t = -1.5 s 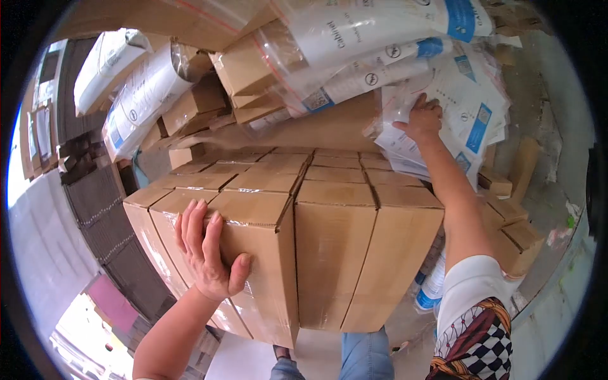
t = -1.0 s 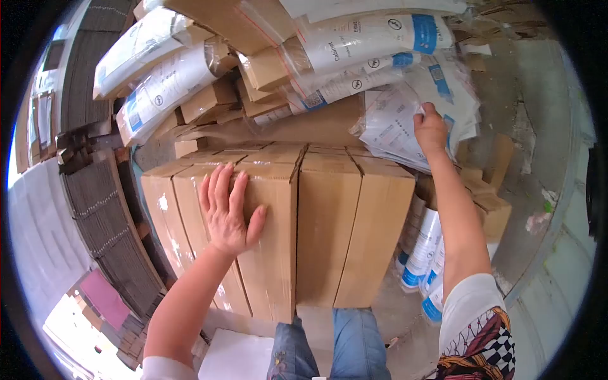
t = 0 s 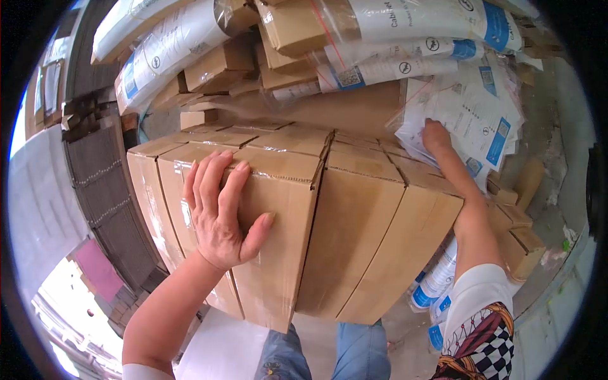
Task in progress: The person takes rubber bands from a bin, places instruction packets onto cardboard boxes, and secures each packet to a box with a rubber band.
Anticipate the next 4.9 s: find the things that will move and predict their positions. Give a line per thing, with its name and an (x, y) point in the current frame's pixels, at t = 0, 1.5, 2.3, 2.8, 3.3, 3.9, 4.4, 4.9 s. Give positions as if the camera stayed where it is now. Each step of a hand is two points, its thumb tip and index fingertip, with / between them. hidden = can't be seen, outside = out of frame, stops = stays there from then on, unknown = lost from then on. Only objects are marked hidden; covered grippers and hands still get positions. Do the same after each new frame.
instruction packet in clear plastic bag: (432, 122) (374, 289) (380, 264) (362, 360) (253, 329) (256, 321) stops
long taped cardboard box: (404, 249) (404, 249) (403, 259) (373, 365) (251, 317) (262, 307) (261, 300) (261, 300)
left hand: (263, 215)/(242, 165) (345, 333)/(330, 323) (372, 316)/(365, 297) outside/(345, 378) (275, 372)/(266, 350) (246, 350)/(246, 346) outside outside
right hand: (417, 128)/(429, 121) (368, 325)/(372, 311) (404, 301)/(401, 283) outside/(377, 369) (287, 372)/(296, 355) (286, 365)/(296, 353) outside/(297, 375) outside/(301, 379)

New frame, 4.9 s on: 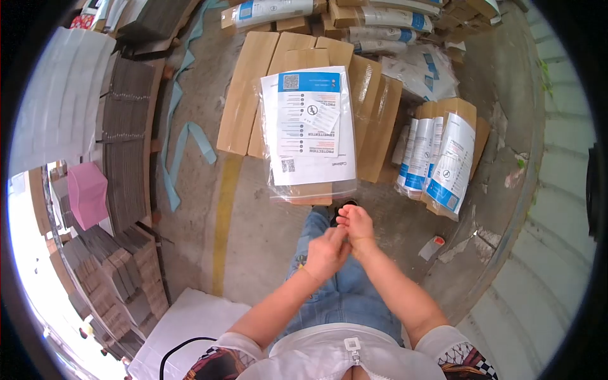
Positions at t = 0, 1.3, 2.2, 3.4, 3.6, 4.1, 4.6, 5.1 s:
instruction packet in clear plastic bag: (310, 131) (310, 131) (314, 129) (310, 130) (311, 129) (317, 143) (310, 144) (317, 140)
thin yellow rubber band: (357, 241) hidden hidden (341, 153) (335, 170) (343, 146) (314, 168) (323, 170)
left hand: (345, 239)/(344, 233) (255, 189)/(257, 188) (306, 173)/(301, 172) (307, 185)/(307, 170) (306, 187)/(307, 171) (303, 191)/(307, 171) (295, 166)/(295, 166) (315, 173)/(310, 163)
right hand: (347, 211)/(339, 210) (300, 233)/(305, 234) (354, 167)/(354, 175) (341, 143)/(343, 143) (339, 161)/(340, 160) (353, 129)/(354, 130) (350, 145)/(349, 147) (335, 179)/(334, 167)

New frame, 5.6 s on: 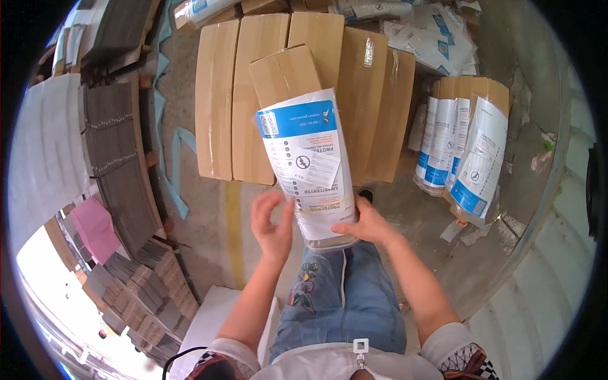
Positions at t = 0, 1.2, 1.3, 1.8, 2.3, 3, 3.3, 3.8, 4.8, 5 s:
instruction packet in clear plastic bag: (310, 166) (312, 170) (311, 167) (312, 171) (316, 168) (394, 223) (489, 204) (506, 171) (505, 165) (505, 165)
long taped cardboard box: (306, 144) (307, 148) (306, 145) (308, 146) (308, 145) (394, 190) (494, 173) (505, 149) stops
left hand: (297, 206)/(287, 198) (295, 154)/(271, 145) (299, 154)/(269, 138) (294, 164)/(284, 147) (301, 161)/(290, 152) (384, 233)/(390, 206) (497, 212)/(492, 188) (517, 173)/(493, 154) (523, 173)/(523, 154) (533, 173)/(540, 155)
right hand: (339, 220)/(347, 194) (346, 204)/(346, 197) (346, 206)/(347, 200) (353, 154)/(357, 149) (334, 188)/(336, 166) (410, 258)/(420, 214) (502, 228)/(500, 192) (521, 179)/(513, 161) (514, 189)/(501, 189) (505, 175)/(506, 178)

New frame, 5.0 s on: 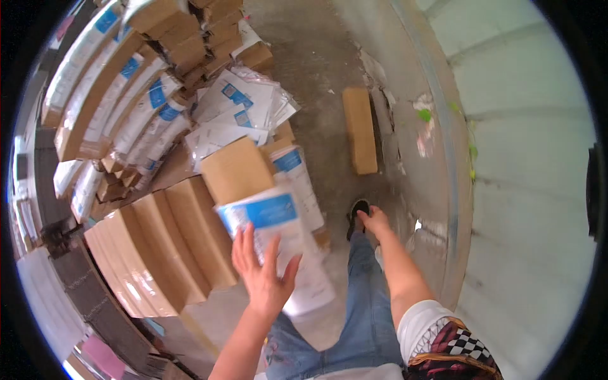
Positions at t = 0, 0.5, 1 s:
left hand: (288, 257)/(273, 237) (262, 332)/(260, 336) (263, 373)/(263, 373)
right hand: (358, 210)/(371, 205) (351, 150)/(371, 133) (363, 150)/(372, 136)

